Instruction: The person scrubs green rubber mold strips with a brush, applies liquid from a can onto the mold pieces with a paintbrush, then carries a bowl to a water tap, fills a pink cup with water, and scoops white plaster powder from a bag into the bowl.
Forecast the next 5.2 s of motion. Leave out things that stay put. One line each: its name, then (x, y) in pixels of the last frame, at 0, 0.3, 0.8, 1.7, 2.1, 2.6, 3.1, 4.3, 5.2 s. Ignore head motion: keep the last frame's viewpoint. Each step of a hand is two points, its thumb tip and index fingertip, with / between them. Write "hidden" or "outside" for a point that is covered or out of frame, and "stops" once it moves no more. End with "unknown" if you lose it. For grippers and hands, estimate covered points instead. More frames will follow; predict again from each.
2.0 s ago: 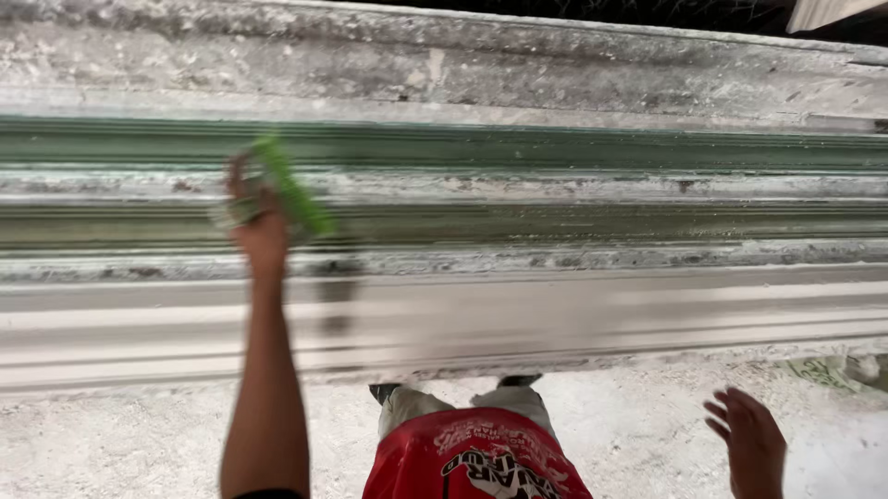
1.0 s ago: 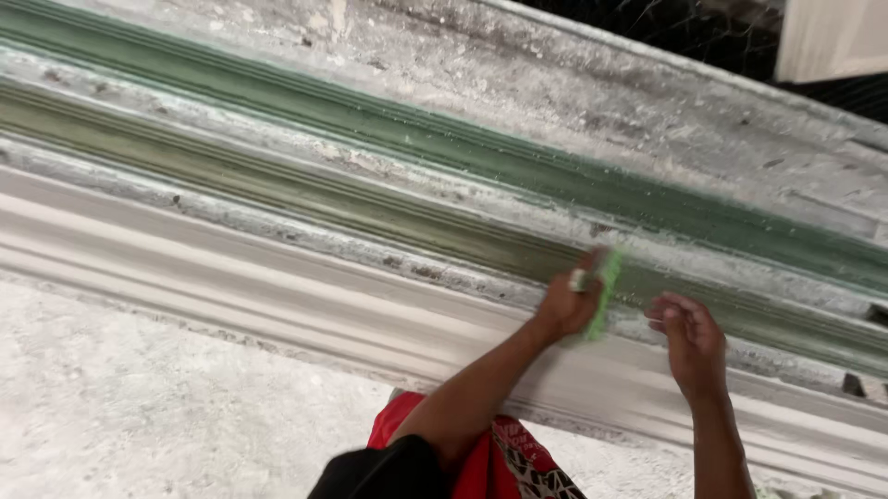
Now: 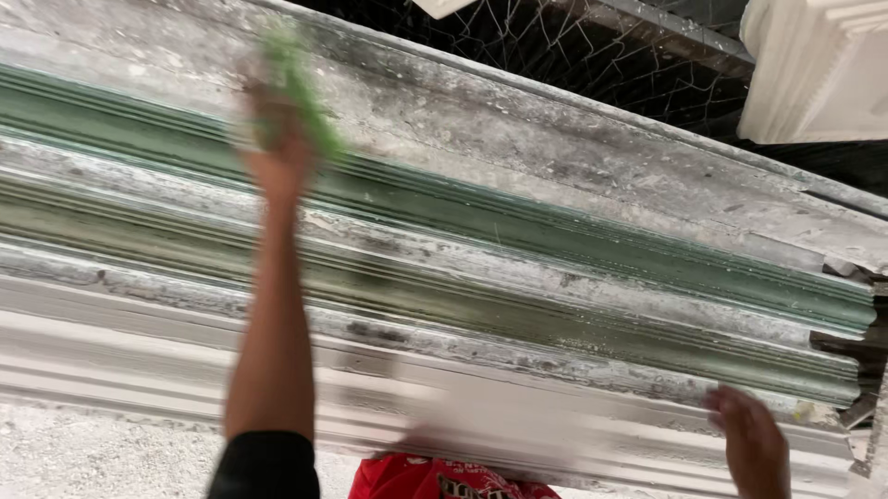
green hand brush: (284, 100) (560, 215) (496, 212) (788, 281) (420, 282) (578, 291) (764, 381) (628, 292) (868, 328)
left hand: (308, 102)/(295, 55) (559, 184)/(542, 135) (516, 191)/(503, 140) (780, 247)/(762, 224) (462, 245)/(440, 218) (569, 299)/(549, 256) (771, 352)/(773, 302) (649, 266)/(611, 239) (859, 311)/(848, 276)
right hand: (725, 399)/(715, 384) (707, 382)/(697, 365) (785, 407)/(772, 391) (818, 307)/(806, 295) (775, 360)/(766, 352) (803, 351)/(796, 334) (815, 411)/(811, 394) (863, 412)/(841, 403) (860, 332)/(854, 318)

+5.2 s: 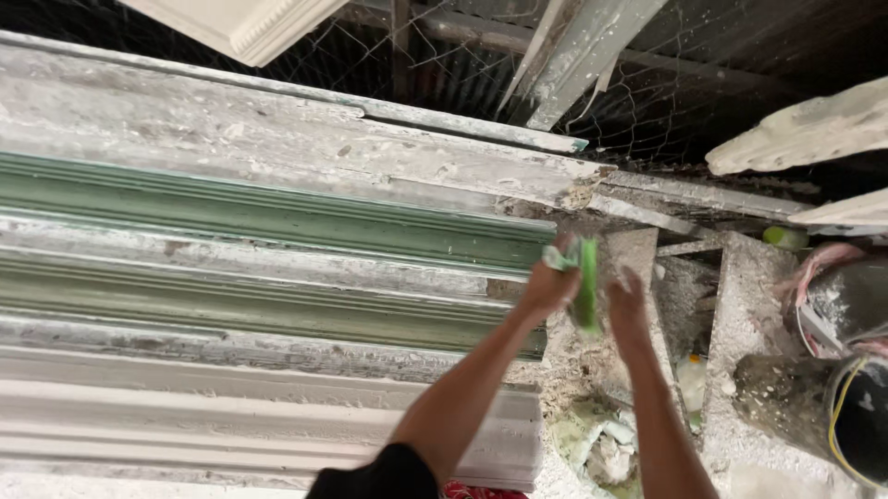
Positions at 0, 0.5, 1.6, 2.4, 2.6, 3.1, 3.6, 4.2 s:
green hand brush: (580, 277) (176, 241) (248, 314) stops
long dark green mold strip: (271, 219) (271, 219) (195, 188) (232, 198) (232, 195) (235, 201) (240, 200) (283, 217)
left hand: (572, 259)/(565, 224) (181, 223)/(134, 205) (229, 250)/(228, 243) (253, 224)/(263, 230) (254, 224)/(264, 230) (242, 224)/(253, 230) (253, 223)/(262, 228) (251, 228)/(261, 240)
right hand: (615, 287)/(624, 274) (623, 355)/(625, 347) (612, 231)/(611, 237) (604, 240)/(604, 248) (600, 239)/(599, 245) (594, 245)/(591, 250) (594, 245)/(592, 249) (595, 257)/(587, 261)

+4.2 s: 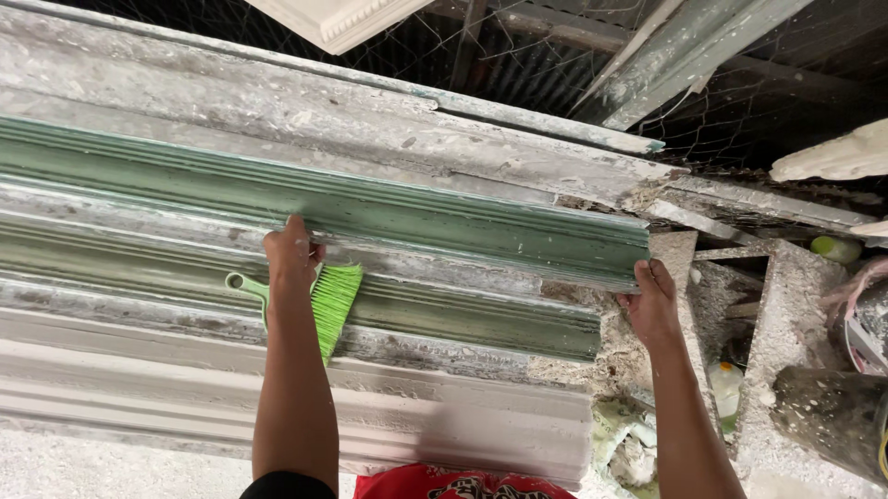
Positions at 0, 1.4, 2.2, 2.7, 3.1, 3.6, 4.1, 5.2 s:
green hand brush: (305, 302) (305, 302) (305, 302) (319, 311) (401, 195) (487, 220) (506, 222) (369, 192)
long dark green mold strip: (326, 207) (307, 191) (311, 187) (316, 205) (320, 208) (360, 228) (348, 220) (327, 206)
left hand: (299, 218)/(308, 229) (293, 228)/(301, 229) (343, 281)/(339, 269) (304, 296)/(282, 304) (368, 226)/(354, 211) (453, 218)/(450, 230) (476, 221)/(467, 228) (375, 208)/(347, 178)
right hand: (642, 261)/(633, 265) (655, 242)/(647, 246) (636, 245)/(624, 248) (624, 246)/(596, 252) (598, 257)/(584, 262) (618, 295)/(586, 270) (600, 287)/(576, 259) (611, 239)/(587, 252)

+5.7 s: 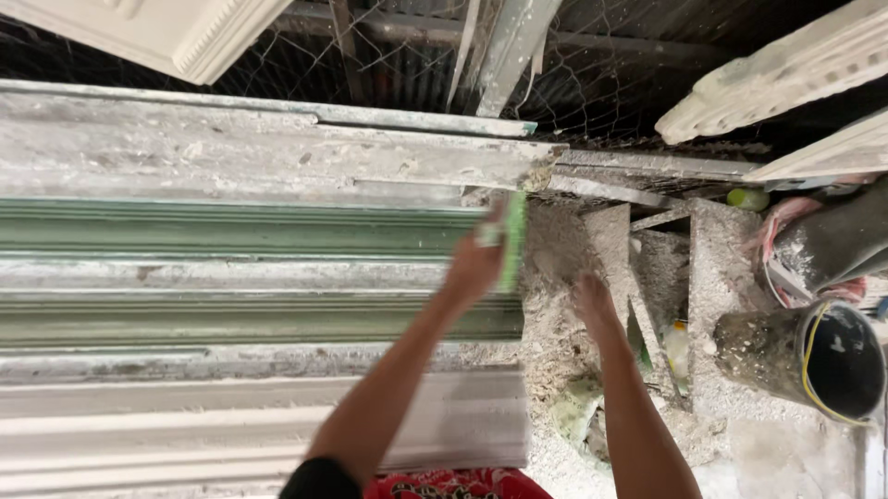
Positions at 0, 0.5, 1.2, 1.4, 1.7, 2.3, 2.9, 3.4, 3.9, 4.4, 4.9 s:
green hand brush: (505, 241) (532, 301) (281, 423) outside outside outside outside hidden outside outside hidden
long dark green mold strip: (250, 231) (250, 231) (250, 231) (250, 231) (250, 231) (250, 231) (250, 231) (250, 231) (250, 231) outside outside
left hand: (502, 233)/(495, 201) (545, 314)/(543, 310) (249, 452)/(260, 434) outside outside outside outside outside outside outside outside
right hand: (583, 263)/(580, 267) (555, 281)/(547, 278) (385, 353)/(387, 314) (283, 402)/(285, 362) outside outside outside unknown

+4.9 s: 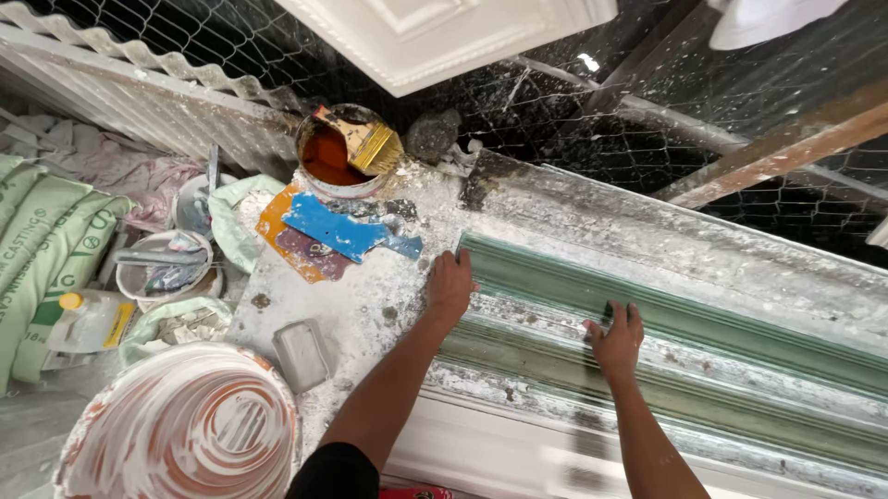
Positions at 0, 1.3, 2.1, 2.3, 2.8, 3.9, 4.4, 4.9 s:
long dark green mold strip: (680, 324) (662, 322) stops
paintbrush with black-tipped handle: (362, 141) (340, 124) (312, 154) (385, 212) (679, 332) outside outside outside
left hand: (480, 285)/(466, 251) (358, 143)/(352, 135) (299, 156)/(298, 150) (357, 212)/(354, 202) (569, 317)/(581, 260) outside outside outside
right hand: (584, 315)/(613, 293) (496, 333)/(496, 318) (545, 365)/(545, 349) (568, 393)/(571, 378) (622, 468)/(627, 453) outside outside outside

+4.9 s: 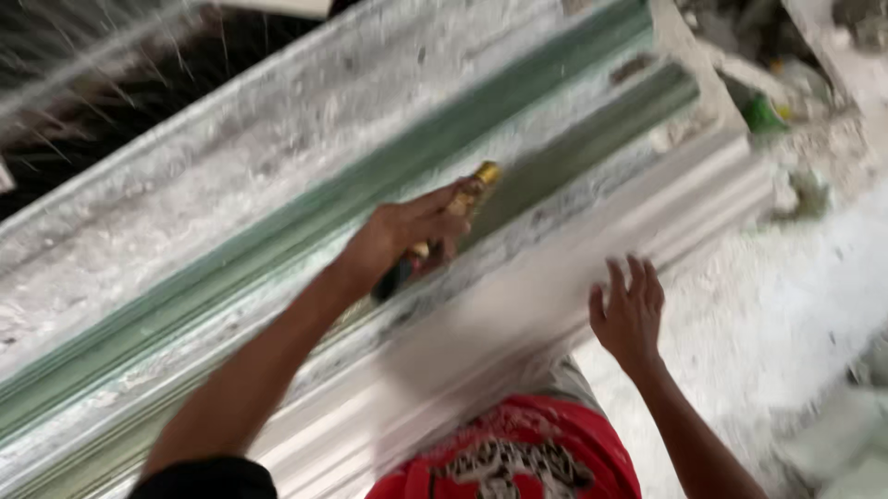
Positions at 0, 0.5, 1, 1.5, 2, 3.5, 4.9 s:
paintbrush with black-tipped handle: (447, 222) (686, 9) outside outside (309, 105) outside outside
left hand: (458, 223)/(474, 212) (689, 66)/(694, 27) outside outside (320, 179)/(312, 161) outside outside
right hand: (597, 286)/(612, 260) (639, 258)/(645, 230) (641, 253)/(646, 223) (641, 248)/(644, 225) (546, 271)/(543, 252) outside outside

